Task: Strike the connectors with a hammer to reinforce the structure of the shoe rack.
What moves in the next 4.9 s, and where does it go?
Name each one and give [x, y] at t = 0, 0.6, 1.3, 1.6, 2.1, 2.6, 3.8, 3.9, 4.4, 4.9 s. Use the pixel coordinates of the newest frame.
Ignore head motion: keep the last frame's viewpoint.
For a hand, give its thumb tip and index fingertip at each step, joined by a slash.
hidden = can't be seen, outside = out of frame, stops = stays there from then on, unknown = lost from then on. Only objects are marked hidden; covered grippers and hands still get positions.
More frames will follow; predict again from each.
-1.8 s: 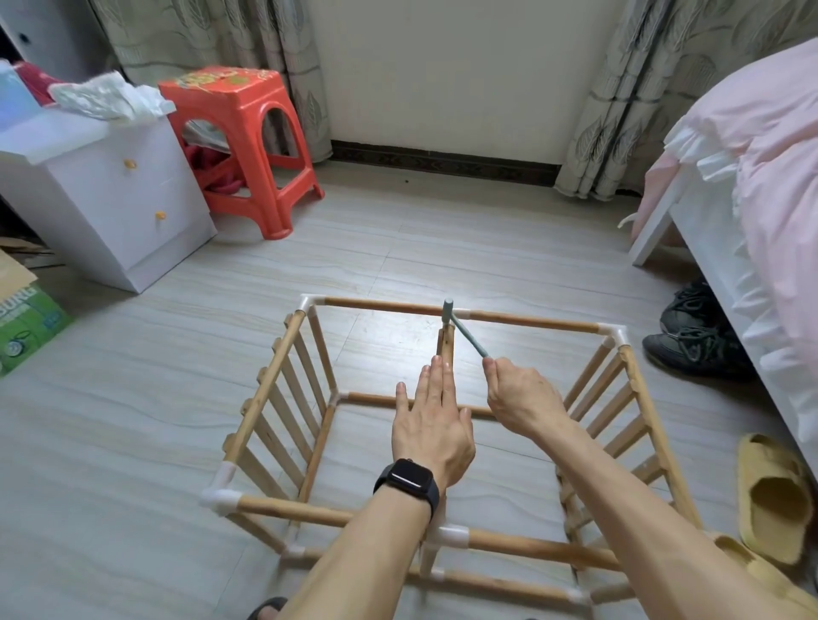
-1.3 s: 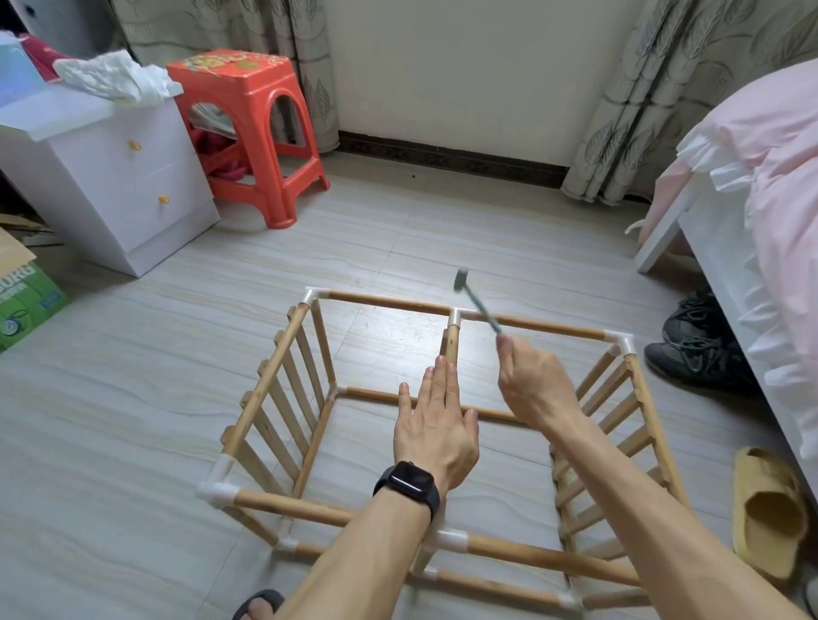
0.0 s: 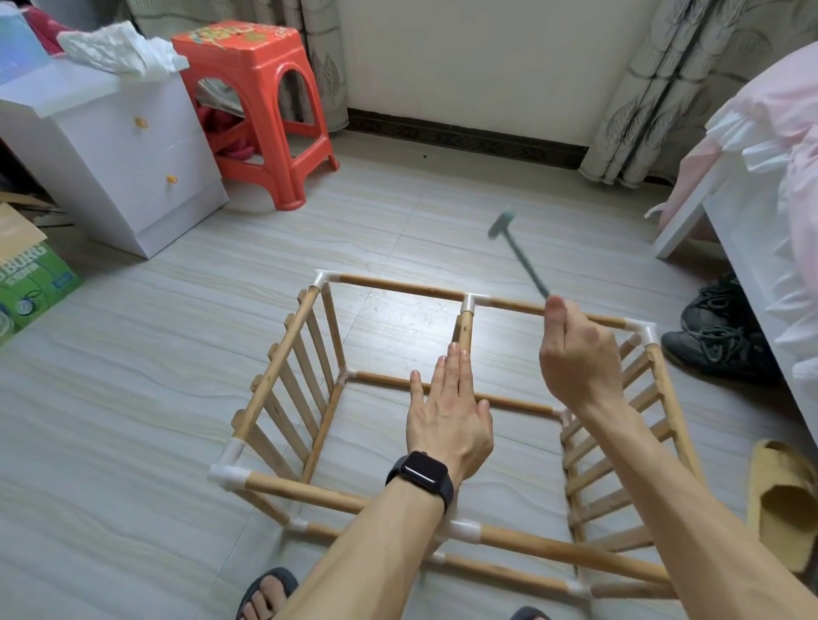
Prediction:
wooden shoe rack with white connectors: [454, 426] [451, 423] [468, 401] [461, 392] [457, 389] [457, 388] [459, 388] [460, 389] [463, 390] [463, 396]
small green hammer: [521, 256] [509, 310] [570, 372] [537, 400] [543, 381] [481, 441] [584, 437] [487, 494] [544, 399] [505, 351]
left hand: [480, 394]/[458, 342] [480, 390]/[460, 340] [437, 449]/[432, 394] [434, 450]/[424, 394] [435, 456]/[426, 392] [436, 457]/[426, 393] [438, 459]/[423, 391] [440, 462]/[425, 393] [401, 449]/[418, 410] [393, 382]/[419, 366]
right hand: [561, 294]/[547, 329] [532, 333]/[528, 373] [579, 427]/[553, 452] [561, 461]/[548, 500] [572, 463]/[552, 500] [518, 468]/[525, 507] [556, 503]/[533, 540] [536, 504]/[528, 554] [569, 453]/[545, 453] [548, 390]/[536, 414]

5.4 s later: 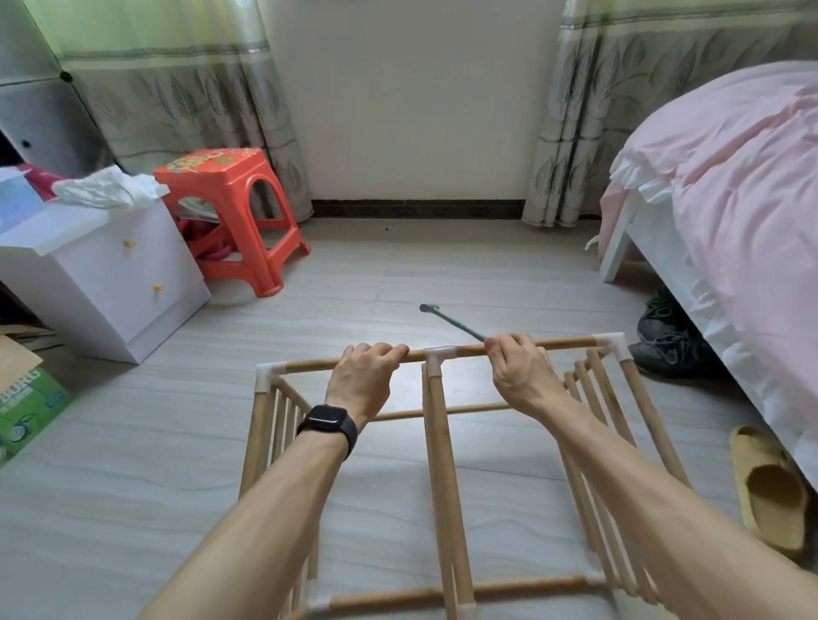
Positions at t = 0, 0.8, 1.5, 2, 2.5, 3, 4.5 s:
wooden shoe rack with white connectors: [445, 473] [451, 494] [453, 494] [449, 490] [449, 490] [452, 476] [433, 437]
small green hammer: [454, 322] [464, 364] [451, 360] [450, 374] [462, 333] [509, 356] [487, 490]
left hand: [377, 363]/[400, 351] [463, 436]/[436, 392] [461, 440]/[438, 394] [459, 440]/[438, 393] [459, 440]/[438, 392] [460, 418]/[439, 381] [419, 495]/[401, 444]
right hand: [491, 339]/[493, 360] [498, 377]/[506, 418] [479, 387]/[490, 420] [477, 376]/[486, 405] [487, 356]/[488, 395] [531, 388]/[532, 438] [516, 521]/[531, 560]

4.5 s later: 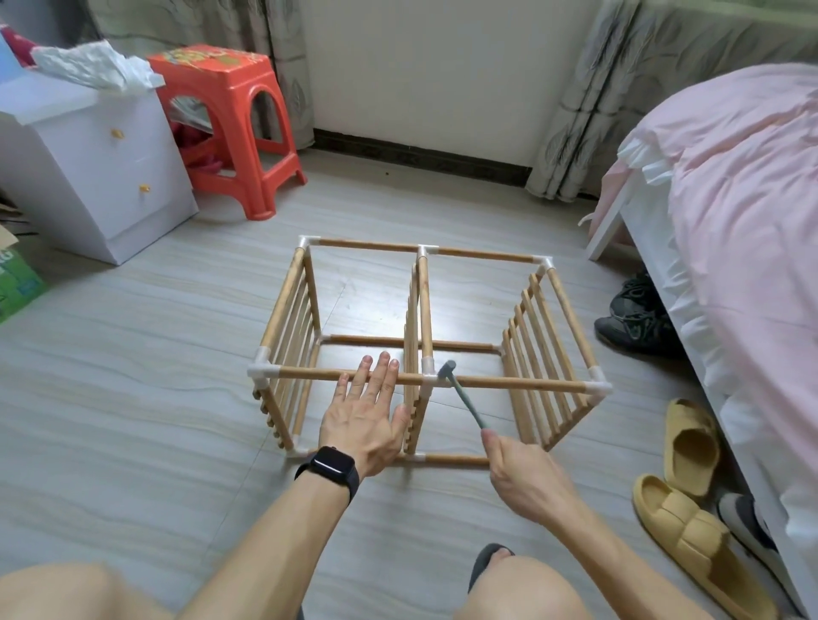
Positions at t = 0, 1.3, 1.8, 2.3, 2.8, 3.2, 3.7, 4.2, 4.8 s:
wooden shoe rack with white connectors: [422, 350] [422, 350] [424, 350] [420, 360] [428, 375] [429, 388] stops
small green hammer: [465, 396] [467, 344] [468, 334] [467, 235] [452, 251] [461, 263] [468, 315] [451, 290] [460, 239]
left hand: [402, 398]/[391, 354] [391, 409]/[390, 352] [384, 376]/[393, 360] [385, 274]/[388, 272] [395, 270]/[396, 274] [403, 287]/[399, 280] [450, 369]/[429, 329] [447, 373]/[430, 327] [448, 379]/[431, 327]
right hand: [488, 419]/[492, 457] [477, 385]/[472, 428] [495, 353]/[491, 383] [500, 261]/[495, 293] [485, 263]/[486, 285] [490, 279]/[481, 302] [494, 334]/[487, 360] [475, 303]/[477, 333] [467, 286]/[464, 312]

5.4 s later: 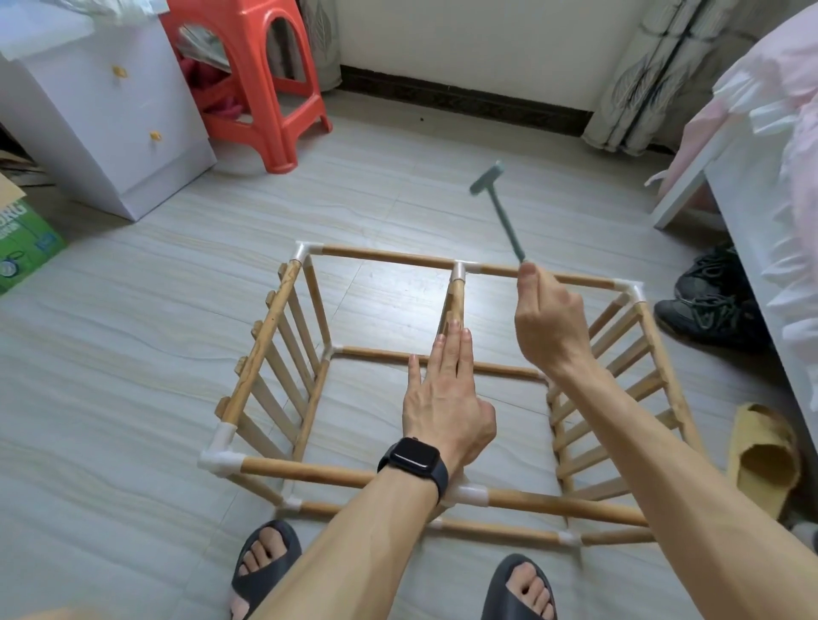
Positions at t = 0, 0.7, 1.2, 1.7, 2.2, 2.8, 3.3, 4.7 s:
wooden shoe rack with white connectors: [447, 396] [449, 394] [464, 344] [462, 345] [456, 340] [458, 339] [460, 337] [480, 328]
small green hammer: [502, 213] [474, 275] [557, 353] [521, 343] [524, 359] [512, 389] [498, 394] [482, 293]
left hand: [472, 394]/[461, 322] [472, 395]/[463, 322] [478, 309]/[469, 269] [429, 404]/[413, 334] [429, 394]/[415, 330] [427, 401]/[416, 331] [426, 404]/[417, 329] [319, 338]/[332, 326]
right hand: [531, 258]/[521, 296] [510, 286]/[501, 320] [583, 405]/[545, 410] [558, 405]/[542, 432] [533, 420]/[526, 452] [544, 427]/[528, 467] [516, 441]/[509, 481] [492, 326]/[476, 355]

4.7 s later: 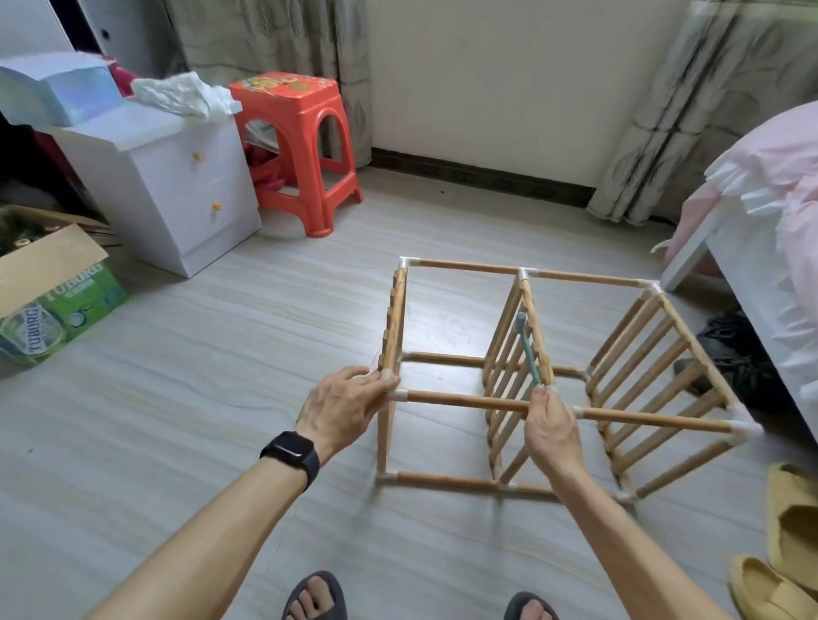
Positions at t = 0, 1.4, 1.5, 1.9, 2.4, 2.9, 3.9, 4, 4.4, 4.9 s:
wooden shoe rack with white connectors: [530, 381] [472, 353] [470, 351] [467, 348] [468, 351] [468, 351] [469, 350] [469, 350] [469, 349] [472, 344]
small green hammer: [529, 350] [572, 449] [574, 447] [627, 425] [638, 431] [588, 466] [594, 438] [613, 415] [588, 436] [594, 439]
left hand: [389, 388]/[396, 377] [482, 436]/[473, 378] [482, 437]/[473, 379] [480, 442]/[474, 377] [477, 445]/[474, 377] [476, 448]/[474, 379] [476, 447]/[474, 381] [477, 448]/[474, 381] [478, 449]/[475, 381] [483, 436]/[484, 367]
right hand: [540, 380]/[525, 406] [595, 500]/[598, 544] [599, 494]/[601, 540] [646, 492]/[620, 525] [658, 498]/[632, 544] [623, 498]/[593, 513] [628, 481]/[614, 495] [639, 478]/[629, 487] [613, 488]/[613, 503] [616, 486]/[610, 506]

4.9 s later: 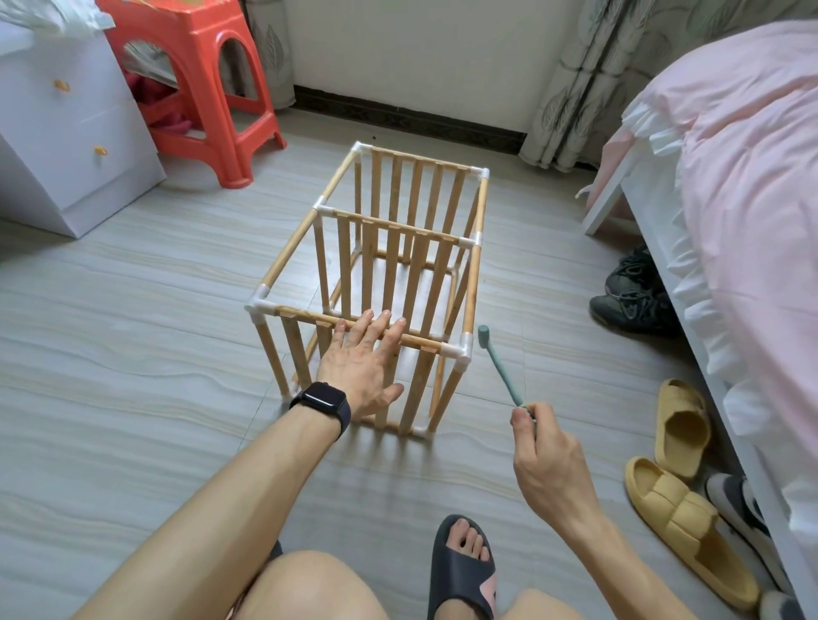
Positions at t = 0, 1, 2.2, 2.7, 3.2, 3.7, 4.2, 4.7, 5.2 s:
wooden shoe rack with white connectors: [389, 286] [399, 285] [376, 301] [384, 295] stops
small green hammer: [500, 367] [501, 310] [501, 283] [522, 377] [535, 387] [519, 379] [510, 389] [505, 392] [569, 361]
left hand: [403, 377]/[401, 310] [419, 333]/[430, 315] [400, 376]/[392, 347] [453, 375]/[457, 324] stops
right hand: [518, 407]/[512, 425] [510, 349]/[501, 363] [519, 324]/[509, 347] [546, 421]/[545, 441] [553, 427]/[552, 445] [536, 423]/[534, 440] [528, 433]/[531, 451] [524, 430]/[523, 450] [551, 392]/[528, 404]

